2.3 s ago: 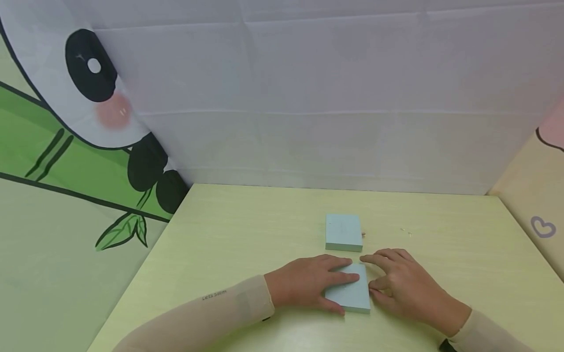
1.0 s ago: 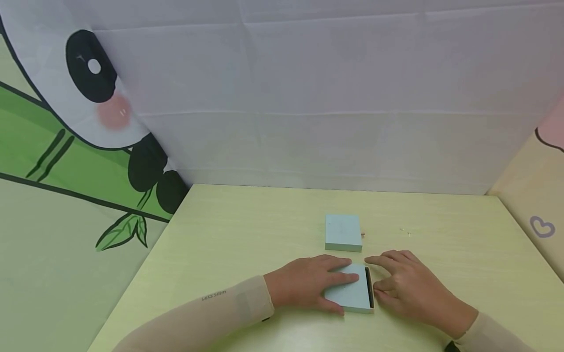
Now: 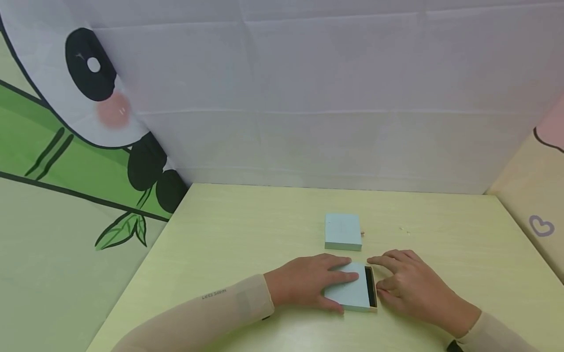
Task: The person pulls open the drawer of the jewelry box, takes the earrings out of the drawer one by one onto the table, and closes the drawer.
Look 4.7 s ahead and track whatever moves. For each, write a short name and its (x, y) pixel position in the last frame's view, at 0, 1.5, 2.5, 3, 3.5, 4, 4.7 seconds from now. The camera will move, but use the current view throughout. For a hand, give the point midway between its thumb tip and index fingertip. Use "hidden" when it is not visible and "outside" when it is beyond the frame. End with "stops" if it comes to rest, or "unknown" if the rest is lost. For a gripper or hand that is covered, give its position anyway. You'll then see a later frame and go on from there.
black-lined jewelry box drawer: (371, 287) (373, 288) (377, 288) (380, 286) (383, 285) stops
right hand: (369, 288) (372, 288) (379, 287) (384, 285) (388, 285) (390, 285) (396, 286)

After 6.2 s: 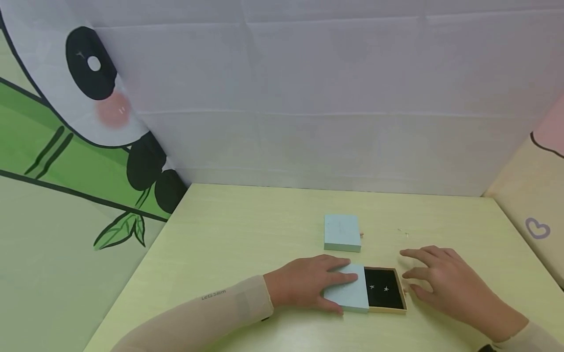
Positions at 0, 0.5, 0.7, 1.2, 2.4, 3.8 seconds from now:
right hand: (399, 282) (388, 279) (381, 279) (368, 283) stops

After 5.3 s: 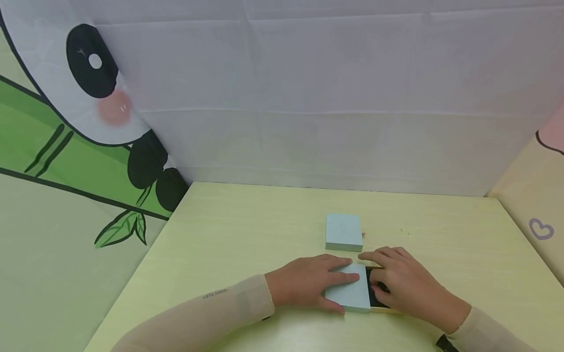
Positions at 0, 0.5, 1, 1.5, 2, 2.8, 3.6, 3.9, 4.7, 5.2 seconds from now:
small silver star earring: (372, 285) (372, 283) (373, 282) (374, 280) (375, 280) (378, 279) (381, 279) (383, 279) (392, 254) (396, 247)
right hand: (366, 284) (368, 283) (370, 283) (368, 283) (370, 282) (373, 282) (375, 281) (379, 282) (388, 258) (393, 251)

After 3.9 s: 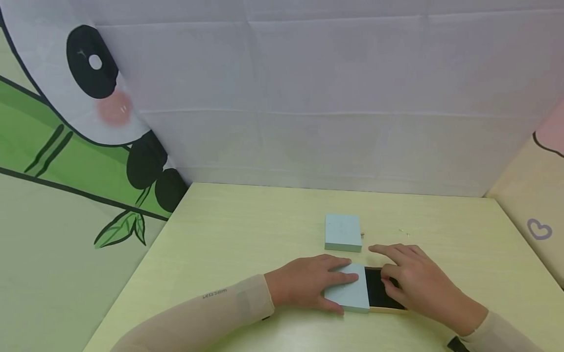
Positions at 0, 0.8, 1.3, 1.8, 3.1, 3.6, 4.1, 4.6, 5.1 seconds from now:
small silver star earring: (382, 279) (391, 254) (395, 246) (394, 246) (396, 263) (399, 249) (401, 248) (395, 240) (399, 242)
left hand: (341, 292) (351, 274) (353, 268) (350, 269) unknown
right hand: (378, 282) (388, 258) (392, 251) (390, 251) (392, 267) (396, 253) (396, 254) (391, 245) (395, 247)

